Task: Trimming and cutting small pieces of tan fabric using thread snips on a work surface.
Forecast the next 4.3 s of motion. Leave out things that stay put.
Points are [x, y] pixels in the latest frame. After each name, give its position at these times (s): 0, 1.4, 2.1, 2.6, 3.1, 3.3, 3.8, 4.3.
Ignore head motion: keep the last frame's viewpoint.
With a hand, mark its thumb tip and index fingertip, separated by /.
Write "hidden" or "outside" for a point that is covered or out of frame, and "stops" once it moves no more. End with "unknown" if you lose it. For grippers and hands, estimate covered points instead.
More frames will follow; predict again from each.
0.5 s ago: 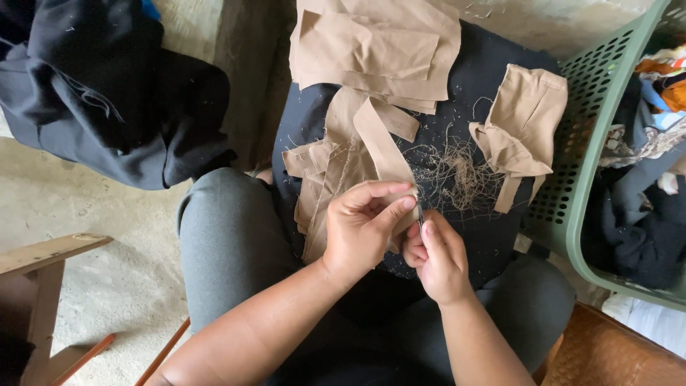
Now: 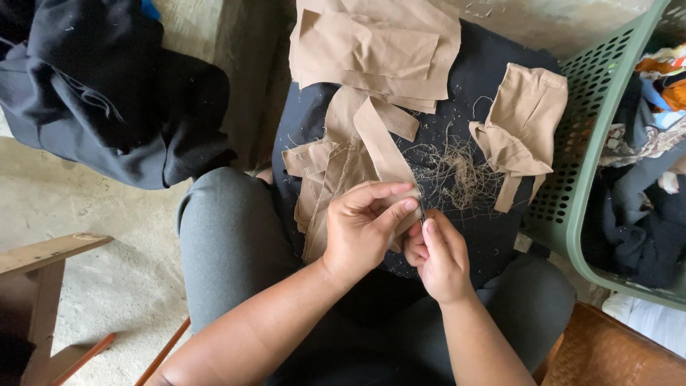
long tan fabric strip: [393, 168] [399, 171] [398, 167] [405, 173] [407, 166] [407, 166] [395, 165] [387, 164]
metal thread snips: [421, 211] [475, 197] [447, 223] [457, 211] [457, 200] [447, 217] [454, 219] [458, 229]
left hand: [414, 202]/[407, 183] [415, 203]/[410, 179] [410, 199]/[403, 176] [424, 210]/[427, 192] [416, 206]/[414, 179] [416, 205]/[413, 172] [407, 195]/[404, 176] [414, 210]/[407, 177]
right hand: [429, 221]/[408, 233] [480, 201]/[455, 190] [417, 222]/[422, 219] [428, 214]/[426, 209] [439, 214]/[430, 210] [414, 228]/[420, 217] [425, 224]/[426, 222] [433, 225]/[432, 225]

